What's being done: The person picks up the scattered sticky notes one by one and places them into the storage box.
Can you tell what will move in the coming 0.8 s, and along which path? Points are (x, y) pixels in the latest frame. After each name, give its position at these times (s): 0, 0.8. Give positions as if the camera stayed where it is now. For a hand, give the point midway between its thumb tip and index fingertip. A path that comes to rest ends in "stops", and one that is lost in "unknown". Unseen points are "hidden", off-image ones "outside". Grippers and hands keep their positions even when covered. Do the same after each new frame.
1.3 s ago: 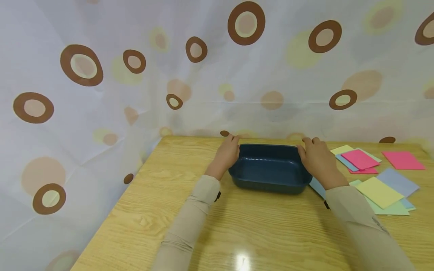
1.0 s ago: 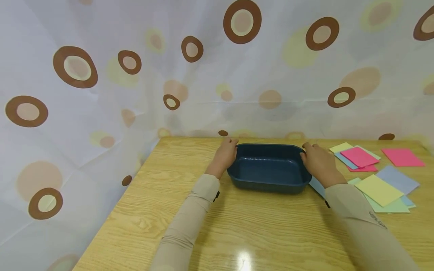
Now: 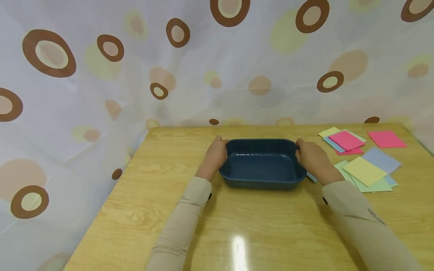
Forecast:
dark blue storage box: (262, 163) (266, 177)
left hand: (231, 143) (232, 153)
right hand: (298, 149) (306, 161)

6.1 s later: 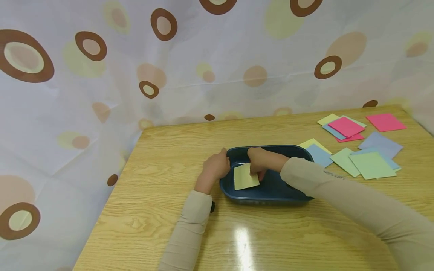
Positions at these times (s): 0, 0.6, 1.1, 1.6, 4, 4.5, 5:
green sticky note pad: (372, 165) (372, 165) (372, 165) (372, 165) hidden hidden (353, 147)

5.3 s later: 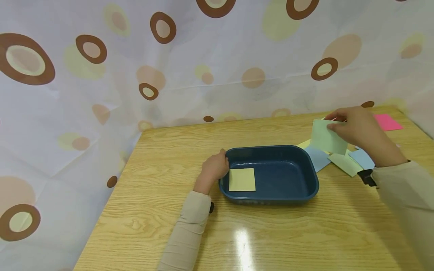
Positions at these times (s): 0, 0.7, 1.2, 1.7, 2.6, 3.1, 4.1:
green sticky note pad: (329, 137) (272, 153) (252, 166) (242, 175) (242, 178) stops
right hand: (328, 123) (269, 140) (252, 156) (245, 164) (243, 166) (243, 167) (241, 164)

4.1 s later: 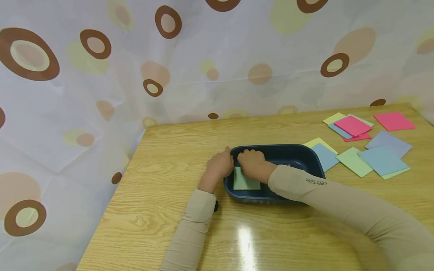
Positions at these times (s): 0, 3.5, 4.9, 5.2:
pink sticky note pad: hidden (350, 120) (279, 123) (268, 137)
right hand: (246, 163) (357, 112) (284, 114) (272, 127)

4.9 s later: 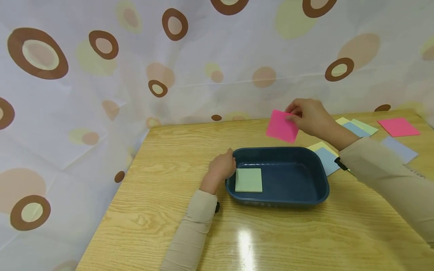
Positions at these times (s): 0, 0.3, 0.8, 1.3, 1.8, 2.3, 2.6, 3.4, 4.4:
pink sticky note pad: (283, 126) (271, 139) (257, 163) (250, 172) (249, 176) (248, 179) stops
right hand: (288, 117) (276, 130) (259, 152) (252, 162) (251, 166) (251, 169) (251, 169) (248, 170) (250, 167)

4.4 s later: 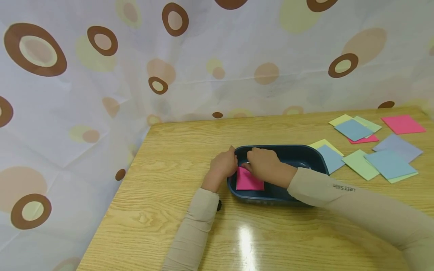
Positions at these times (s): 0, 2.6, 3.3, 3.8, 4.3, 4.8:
blue sticky note pad: (353, 129) (350, 128) (329, 116) (284, 128) (258, 160) (254, 171)
right hand: (252, 165) (358, 128) (333, 108) (290, 117) (261, 149) (256, 160)

